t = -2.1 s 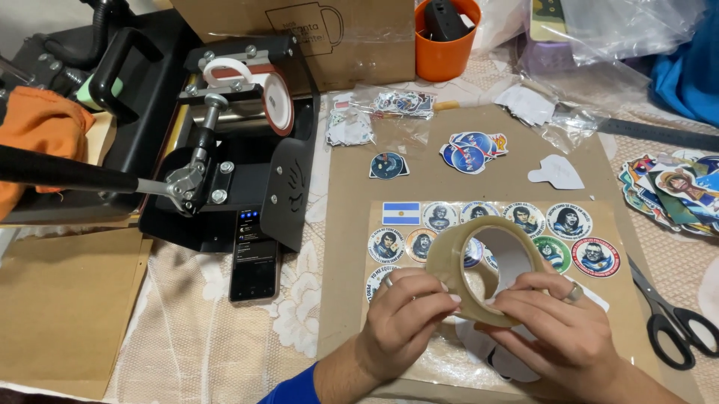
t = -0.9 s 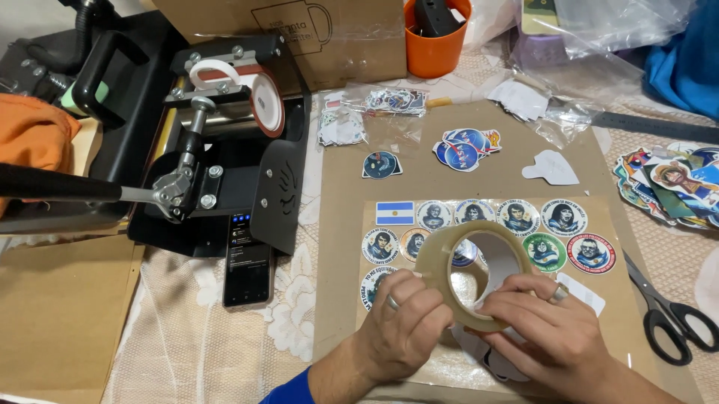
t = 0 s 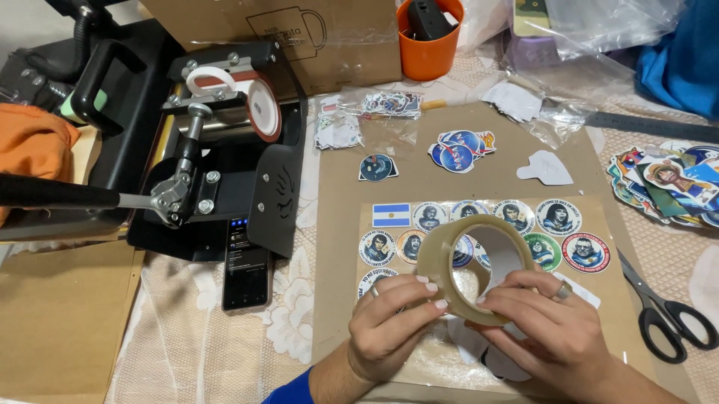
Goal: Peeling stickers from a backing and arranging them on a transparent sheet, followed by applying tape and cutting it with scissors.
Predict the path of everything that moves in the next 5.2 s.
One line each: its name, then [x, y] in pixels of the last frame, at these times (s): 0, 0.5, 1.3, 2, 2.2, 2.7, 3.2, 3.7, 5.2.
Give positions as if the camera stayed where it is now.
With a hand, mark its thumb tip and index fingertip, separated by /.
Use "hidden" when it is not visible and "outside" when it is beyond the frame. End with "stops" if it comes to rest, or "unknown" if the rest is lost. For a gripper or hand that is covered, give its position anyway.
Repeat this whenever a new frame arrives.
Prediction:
roll of clear packing tape: [475, 270] [479, 266] [476, 262] [469, 276] [469, 269] [466, 299] [460, 342] [464, 322] [448, 315]
black-handled scissors: [657, 304] [657, 304] [657, 304] [657, 304] [657, 304] [657, 304] [657, 304] [655, 299] [591, 253]
left hand: [434, 312]/[440, 303] [431, 315]/[445, 314] [436, 296]/[440, 285] [446, 260]/[448, 262] [457, 211]/[453, 215] [547, 273]/[533, 301] [448, 243]/[523, 237] [436, 237]/[438, 260] [435, 214]/[461, 242]
right hand: [480, 318]/[485, 303] [483, 317]/[491, 300] [474, 316]/[489, 295] [457, 332]/[483, 298] [458, 327]/[488, 288] [460, 270]/[479, 237] [548, 318]/[569, 283] [671, 330]/[665, 285] [595, 308]/[571, 252]

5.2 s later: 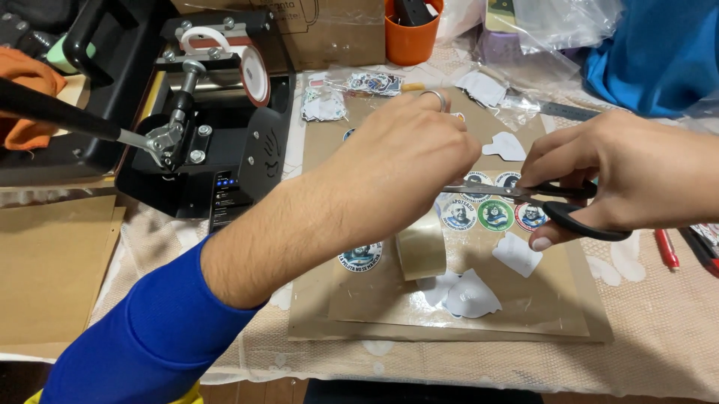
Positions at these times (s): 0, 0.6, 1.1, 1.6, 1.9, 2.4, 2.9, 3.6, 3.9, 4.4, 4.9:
black-handled scissors: [539, 200] [539, 198] [539, 198] [527, 190] [526, 183] [588, 171] [516, 185] [514, 187] [505, 188] [511, 182] [511, 179]
left hand: [414, 161]/[434, 184] [424, 158]/[439, 184] [420, 156]/[439, 181] [458, 195]/[483, 105] [429, 184]/[474, 104] [421, 180]/[448, 77] [426, 176]/[442, 71] [422, 166]/[433, 63] [309, 202]/[193, 101] [258, 205]/[175, 156] [262, 203]/[157, 164]
right hand: [540, 246]/[524, 204] [536, 240]/[527, 207] [537, 237]/[525, 205] [534, 226]/[520, 188] [531, 205]/[522, 174] [576, 207]/[576, 155] [520, 226]/[504, 182] [534, 198]/[503, 183] [512, 219]/[500, 185] [520, 216]/[509, 178] [520, 213]/[511, 174]

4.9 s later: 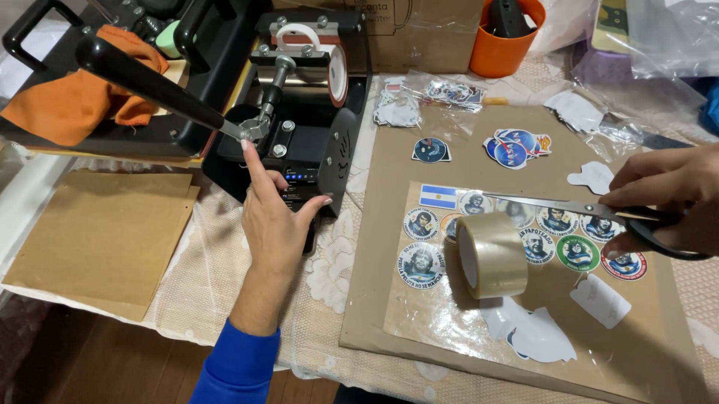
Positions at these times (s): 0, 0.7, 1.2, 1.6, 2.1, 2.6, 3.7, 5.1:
black-handled scissors: [607, 213] [607, 210] [637, 215] [583, 217] [583, 218] [579, 216] [574, 210] [608, 216]
left hand: [330, 200]/[245, 152] [519, 213]/[522, 102] [507, 204]/[518, 90] [510, 208]/[525, 95] [509, 207]/[526, 96] [507, 207]/[525, 96] [329, 189]/[264, 117] [499, 215]/[490, 114]
right hand: [612, 252]/[605, 208] [617, 221]/[622, 205] [640, 260]/[634, 203] [587, 256]/[567, 212] [589, 256]/[567, 217] [588, 254]/[576, 231] [591, 240]/[572, 205] [616, 256]/[598, 210]

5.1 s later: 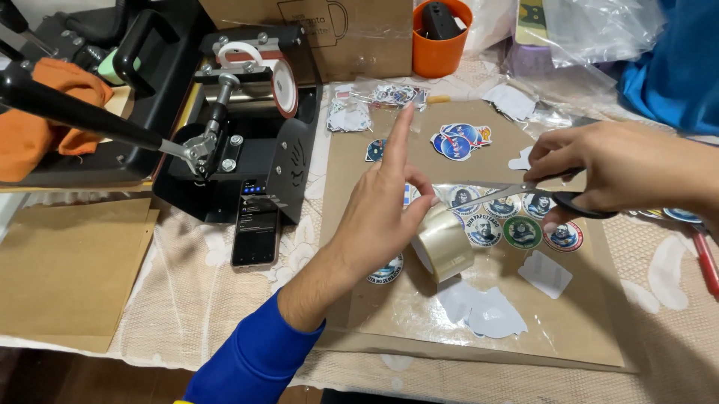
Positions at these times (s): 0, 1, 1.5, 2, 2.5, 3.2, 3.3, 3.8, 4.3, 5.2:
roll of clear packing tape: [443, 245] [443, 251] [444, 244] [444, 244] [444, 244] [444, 244] [444, 244] [446, 237] [437, 237] [425, 231]
black-handled scissors: [539, 191] [496, 197] [496, 198] [497, 198] [495, 194] [490, 186] [491, 186] [551, 155] [471, 227] [524, 224]
left hand: [434, 200]/[408, 105] [427, 194]/[406, 107] [289, 232]/[208, 198] [282, 219]/[204, 188] [285, 218]/[182, 195] [436, 205]/[406, 125] [431, 203]/[403, 122] [432, 199]/[403, 121] [428, 199]/[419, 123] [430, 189]/[425, 95]
right hand: [549, 227]/[531, 186] [509, 230]/[497, 208] [512, 226]/[498, 199] [512, 224]/[498, 199] [513, 220]/[499, 195] [511, 194]/[499, 185] [513, 191]/[501, 183] [507, 192]/[527, 184] [429, 259]/[461, 256] [519, 273]/[523, 229]

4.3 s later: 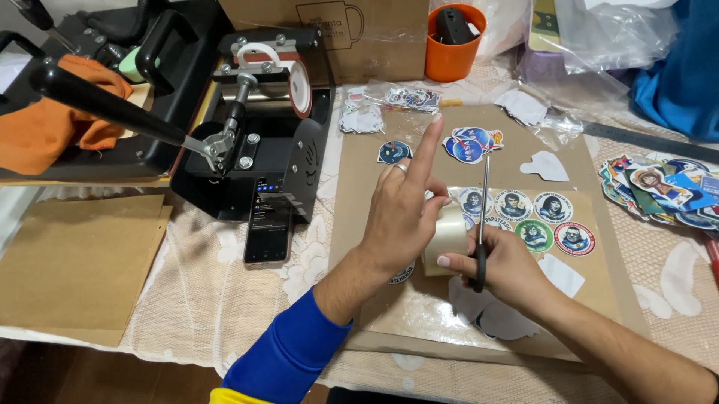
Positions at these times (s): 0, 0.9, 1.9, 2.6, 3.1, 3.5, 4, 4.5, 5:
black-handled scissors: [482, 230] [536, 228] [512, 208] [515, 208] [511, 207] [510, 205] [508, 202] [507, 201] [518, 189]
left hand: [441, 201]/[435, 125] [444, 191]/[444, 98] [441, 193]/[444, 104] [354, 247]/[272, 212] [303, 229]/[237, 199] [303, 220]/[235, 190] [300, 234]/[209, 212] [447, 213]/[416, 111] [440, 211]/[424, 104]
right hand: [439, 261]/[472, 259] [530, 276]/[534, 233] [518, 253]/[509, 215] [518, 247]/[512, 213] [514, 241]/[513, 208] [513, 239]/[515, 206] [514, 234]/[514, 204] [520, 221]/[523, 205] [546, 165]/[547, 172]

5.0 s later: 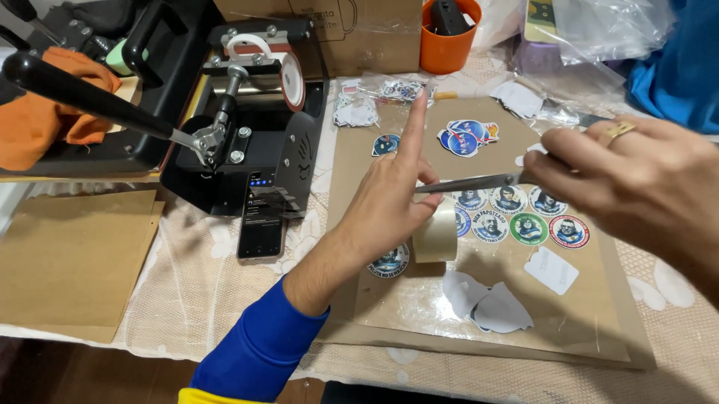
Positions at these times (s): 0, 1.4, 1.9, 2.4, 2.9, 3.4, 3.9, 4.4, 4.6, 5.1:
black-handled scissors: [518, 180] [504, 203] [501, 201] [503, 200] [502, 198] [499, 196] [505, 213] [474, 221] [473, 217] [562, 239]
left hand: [438, 203]/[421, 93] [406, 179]/[360, 63] [276, 175]/[248, 94] [280, 177]/[251, 89] [365, 172]/[305, 50] [436, 209]/[445, 114] [440, 199]/[438, 104] [438, 187]/[468, 103] [441, 193]/[484, 89] [448, 184]/[473, 62]
right hand: [546, 155]/[547, 163] [507, 234]/[504, 211] [507, 233]/[506, 206] [508, 230]/[506, 203] [506, 226]/[512, 205] [523, 197]/[512, 191] [464, 246]/[502, 234] [432, 239]/[461, 244] [435, 233]/[472, 238] [543, 289]/[554, 251]

